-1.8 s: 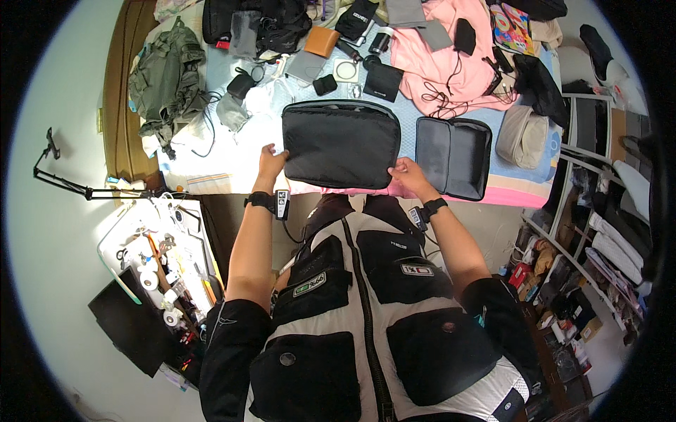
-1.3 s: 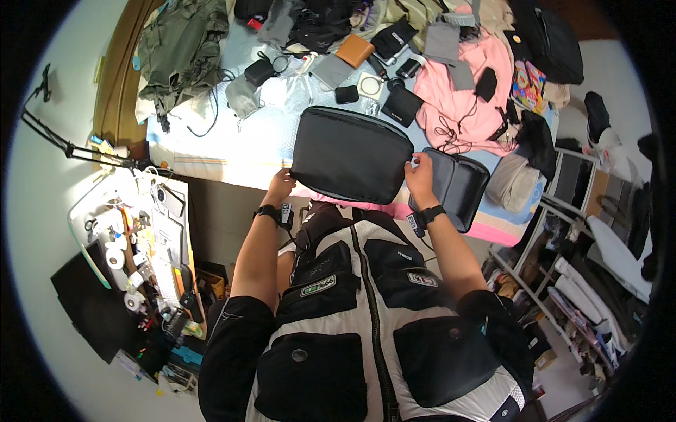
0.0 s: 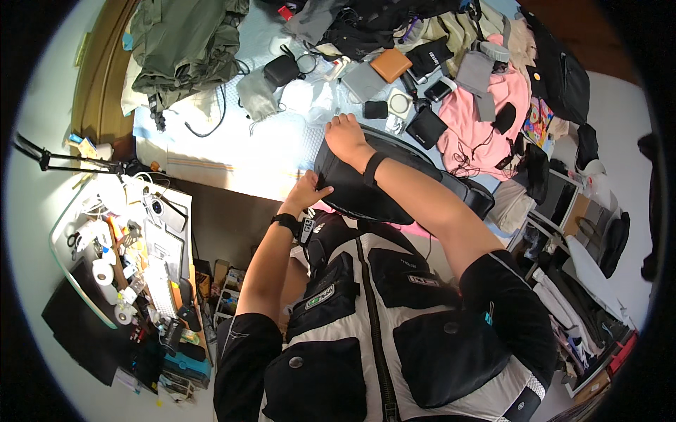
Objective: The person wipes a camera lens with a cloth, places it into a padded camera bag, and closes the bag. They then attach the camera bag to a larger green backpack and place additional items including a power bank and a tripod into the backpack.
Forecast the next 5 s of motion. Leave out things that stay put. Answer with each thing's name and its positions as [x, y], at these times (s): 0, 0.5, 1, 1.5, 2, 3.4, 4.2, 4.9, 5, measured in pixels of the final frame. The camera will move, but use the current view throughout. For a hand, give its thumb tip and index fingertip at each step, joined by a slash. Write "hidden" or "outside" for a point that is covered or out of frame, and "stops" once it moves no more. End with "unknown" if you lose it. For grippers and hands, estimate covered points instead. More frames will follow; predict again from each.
large black padded camera bag: [372, 177] [374, 176] [369, 176] [365, 172] [367, 170] [368, 171] [380, 173] [367, 179] [363, 193]
left hand: [332, 191]/[315, 176] [350, 161]/[323, 138] [340, 159]/[317, 136] [309, 173]/[310, 163] [304, 193]/[303, 191] [400, 223]/[392, 222] [360, 161]/[351, 150] [308, 162]/[317, 166] [301, 161]/[324, 167]
right hand: [334, 132]/[335, 128] [373, 121]/[375, 117] [424, 190]/[426, 187] [391, 219]/[385, 218] [377, 224]/[372, 226] [399, 214]/[394, 219] [428, 176]/[420, 174] [432, 177]/[426, 191] [410, 214]/[407, 228]

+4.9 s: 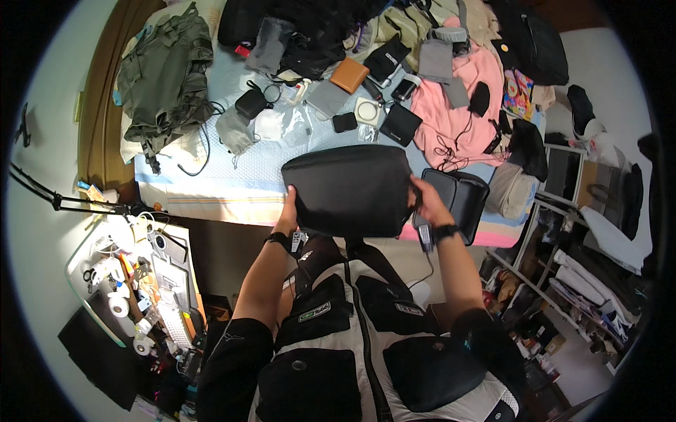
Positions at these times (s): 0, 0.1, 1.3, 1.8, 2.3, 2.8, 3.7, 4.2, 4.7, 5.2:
large black padded camera bag: [349, 191] [343, 204] [405, 204] [394, 183] [392, 173] [401, 182] [453, 218] [380, 158] [381, 162] [386, 158]
olive green backpack: [167, 80] [167, 80] [167, 80] [167, 80] [165, 74] [187, 84] [283, 128] [273, 121] stops
left hand: [291, 185]/[304, 188] [285, 185]/[311, 188] [282, 188]/[289, 194] [190, 155]/[167, 153] [137, 107]/[135, 99] [114, 75]/[113, 67] [317, 136]/[310, 138] [319, 161]/[309, 152] [294, 174]/[285, 170] [313, 196]/[298, 180]
right hand: [411, 175]/[407, 191] [381, 214]/[383, 229] [433, 208]/[434, 226] [393, 199]/[400, 196] [396, 211]/[433, 163] [400, 196]/[432, 163] [485, 228]/[484, 209] [436, 158]/[428, 153] [437, 155]/[430, 154] [436, 145]/[428, 142]

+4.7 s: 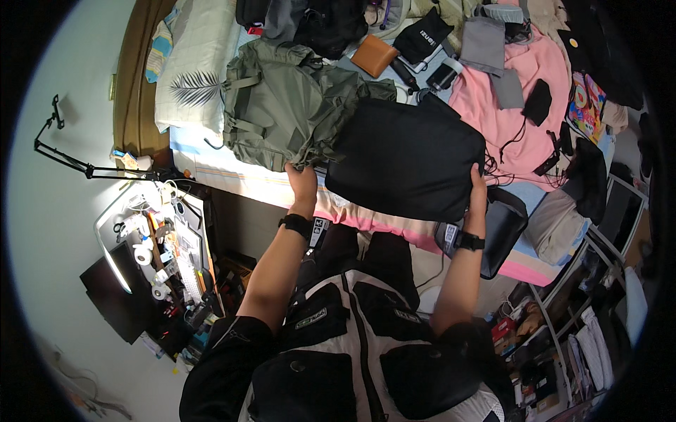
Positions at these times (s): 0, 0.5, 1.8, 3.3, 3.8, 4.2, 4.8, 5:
large black padded camera bag: [406, 160] [405, 159] [408, 156] [415, 147] [411, 148] [404, 131] [433, 155] [430, 152]
olive green backpack: [296, 105] [293, 105] [290, 103] [290, 106] [285, 108] [276, 112] [301, 120] [299, 120]
left hand: [307, 161]/[299, 156] [327, 185]/[313, 167] [338, 117]/[330, 110] [331, 163]/[328, 166] [351, 190]/[352, 176] [345, 171]/[350, 160] [355, 180]/[356, 175] [351, 169]/[357, 171]
right hand: [473, 164]/[468, 160] [468, 153]/[462, 147] [465, 148]/[463, 147] [478, 130]/[467, 130] [478, 130]/[466, 126] [483, 106]/[468, 95] [476, 210]/[456, 201] [420, 195]/[392, 194]

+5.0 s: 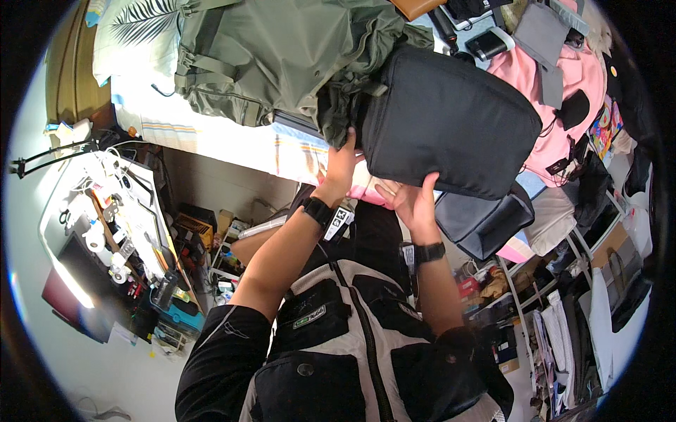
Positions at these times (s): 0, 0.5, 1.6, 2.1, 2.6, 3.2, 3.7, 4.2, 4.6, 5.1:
large black padded camera bag: [450, 122] [449, 122] [457, 106] [448, 103] [432, 129] [441, 136] stops
olive green backpack: [285, 58] [282, 62] [287, 72] [285, 75] [287, 63] [291, 41] [292, 39] [281, 47] [273, 60] [265, 68]
left hand: [352, 129]/[355, 129] [364, 138]/[360, 153] [380, 104]/[376, 75] [377, 73]/[369, 60] [379, 56]/[373, 43] [363, 27]/[384, 25] [378, 119]/[359, 87] [339, 79]/[322, 68] [330, 104]/[324, 96] [337, 114]/[327, 107]
right hand: [439, 175]/[399, 164] [413, 178]/[415, 190] [466, 176]/[481, 191] [425, 167]/[439, 178] [424, 73]/[439, 50] [392, 83]/[413, 55] [398, 42]/[414, 50] [358, 82]/[369, 75] [340, 93]/[351, 80] [338, 109]/[352, 97]

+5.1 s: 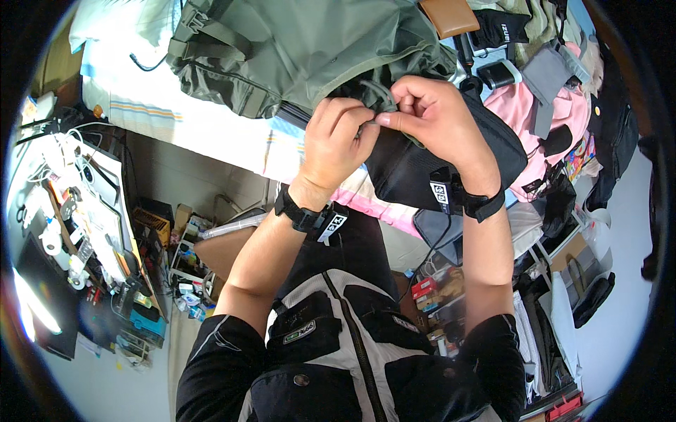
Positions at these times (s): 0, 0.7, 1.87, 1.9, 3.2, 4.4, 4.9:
large black padded camera bag: [441, 153] [441, 153] [441, 153] [441, 153] [442, 147] [443, 130] [438, 127]
olive green backpack: [301, 53] [297, 55] [319, 50] [324, 48] [378, 39] [317, 62] [320, 65]
left hand: [369, 121]/[368, 114] [372, 104]/[357, 94] [338, 152]/[329, 141] [343, 147]/[335, 135] [388, 127]/[391, 116] [323, 129]/[307, 121] [327, 124]/[319, 115]
right hand: [382, 119]/[398, 109] [423, 63]/[403, 33] [480, 133]/[484, 127] [471, 172]/[467, 176] [483, 202]/[471, 184] [500, 187]/[484, 168] [495, 188]/[480, 167]

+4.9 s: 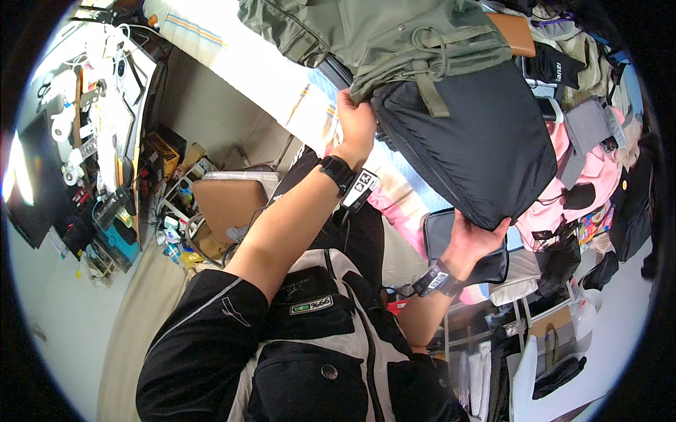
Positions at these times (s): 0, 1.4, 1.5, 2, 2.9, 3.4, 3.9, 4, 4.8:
large black padded camera bag: [470, 137] [479, 136] [487, 142] [470, 116] [461, 129] [442, 119] [396, 106] [387, 106] [302, 59]
olive green backpack: [375, 40] [368, 33] [371, 46] [362, 22] outside outside outside outside outside
left hand: [363, 97]/[359, 86] [390, 109]/[392, 108] [407, 134]/[410, 134] [405, 118]/[409, 115] [459, 109]/[444, 95] [440, 89]/[426, 64] [364, 51]/[356, 35] [355, 47]/[348, 32] outside
right hand: [509, 216]/[499, 192] [504, 214]/[504, 198] [501, 214]/[501, 197] [457, 188]/[465, 160] [475, 155]/[476, 136] [460, 143]/[464, 132] [433, 129]/[442, 118] [424, 127]/[433, 116] [458, 104]/[454, 117]

